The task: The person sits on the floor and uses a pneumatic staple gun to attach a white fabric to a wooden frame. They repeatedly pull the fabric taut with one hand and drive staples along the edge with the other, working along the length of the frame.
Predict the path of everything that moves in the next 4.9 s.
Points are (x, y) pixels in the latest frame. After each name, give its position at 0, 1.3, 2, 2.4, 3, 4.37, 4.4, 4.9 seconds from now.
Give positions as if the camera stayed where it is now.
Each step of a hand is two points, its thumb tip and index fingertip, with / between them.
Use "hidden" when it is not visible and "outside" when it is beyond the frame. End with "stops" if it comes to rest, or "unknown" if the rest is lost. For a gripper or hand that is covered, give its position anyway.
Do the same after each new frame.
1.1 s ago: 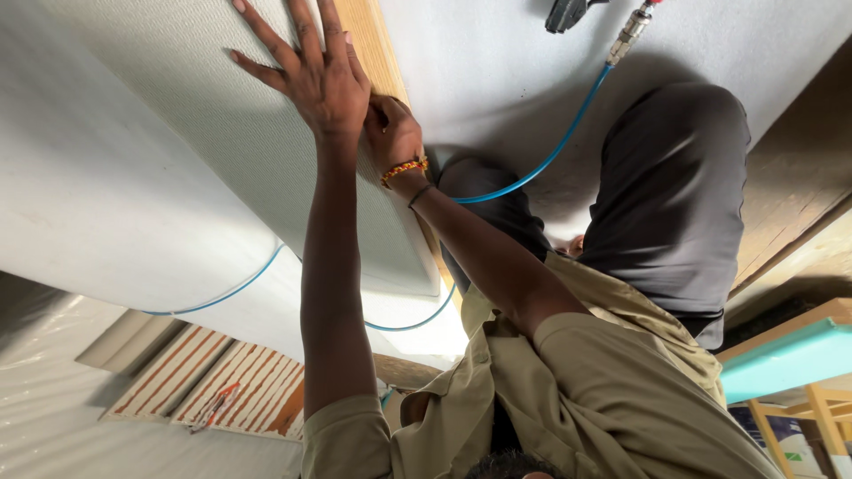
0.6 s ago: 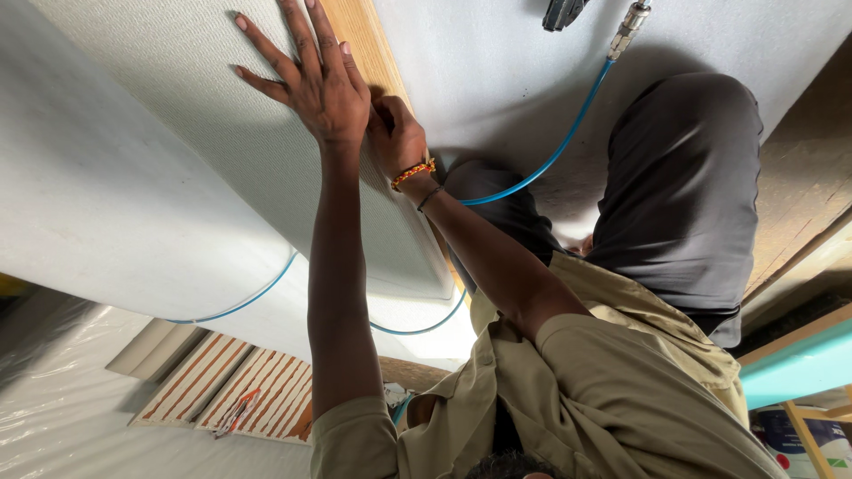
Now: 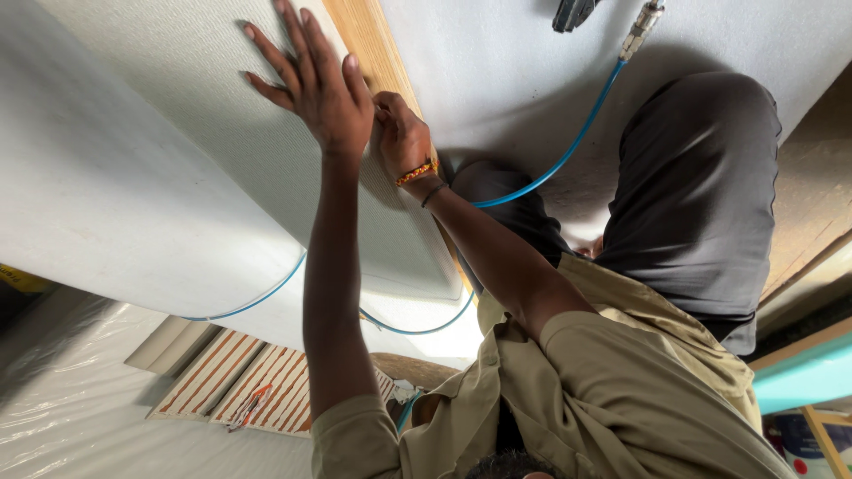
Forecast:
gray and red pneumatic staple gun: (574, 13) (574, 13) outside outside (382, 54) (446, 91) (468, 85) outside
white ribbed fabric: (220, 87) (234, 113) (249, 107) (251, 110) (254, 105) (253, 97) (253, 101) (255, 57)
left hand: (345, 58)/(304, 21) (368, 78)/(344, 44) (361, 91)/(347, 51) (365, 100)/(351, 57) (392, 105)/(363, 77) (378, 102)/(338, 79) (376, 101)/(339, 77) (368, 73)/(339, 27)
right hand: (392, 116)/(378, 97) (374, 117)/(368, 81) outside (548, 55)/(549, 67) (423, 73)/(405, 93) (487, 99)/(474, 117) (504, 98)/(492, 116) outside

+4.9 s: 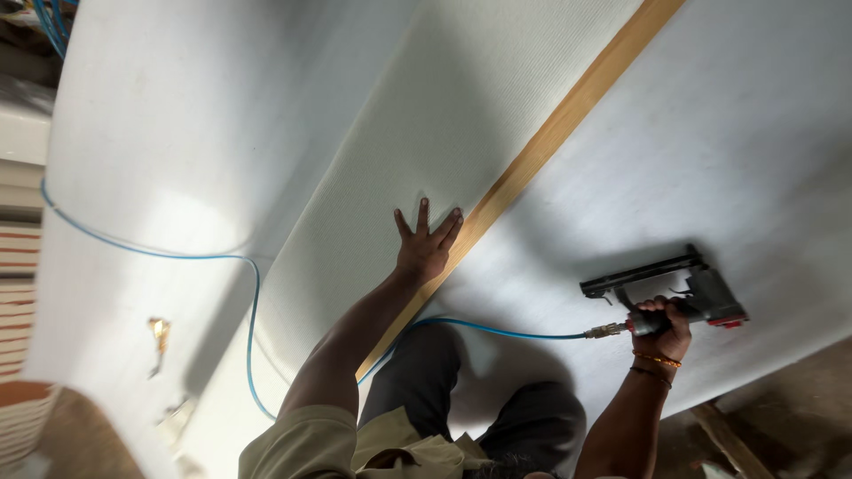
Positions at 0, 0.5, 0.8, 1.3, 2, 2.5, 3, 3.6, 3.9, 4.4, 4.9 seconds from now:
gray and red pneumatic staple gun: (676, 293) (639, 306) (639, 306) (639, 306) (639, 306) (639, 306) (639, 306) (639, 306) (639, 306) (639, 306) hidden
white ribbed fabric: (406, 173) (400, 167) (399, 188) (401, 208) (386, 227) (383, 228) (383, 230) (383, 257) (376, 247) (384, 232) (363, 214)
left hand: (441, 238)/(460, 215) (459, 227)/(474, 198) (451, 227)/(483, 195) (457, 227)/(494, 198) (464, 234)/(491, 206) (461, 233)/(481, 204) (323, 145)/(326, 119) (401, 224)/(394, 190) (447, 295)/(455, 265) (356, 132)/(349, 105) (427, 253)/(436, 228)
right hand: (667, 295)/(661, 291) (527, 285)/(523, 275) (434, 255)/(429, 265) (444, 248)/(437, 253) (437, 275)/(436, 274) (437, 273)/(449, 266) (440, 272)/(444, 261) (445, 280)/(450, 271) (456, 282)/(458, 268) (433, 275)/(440, 263) (426, 272)/(432, 262)

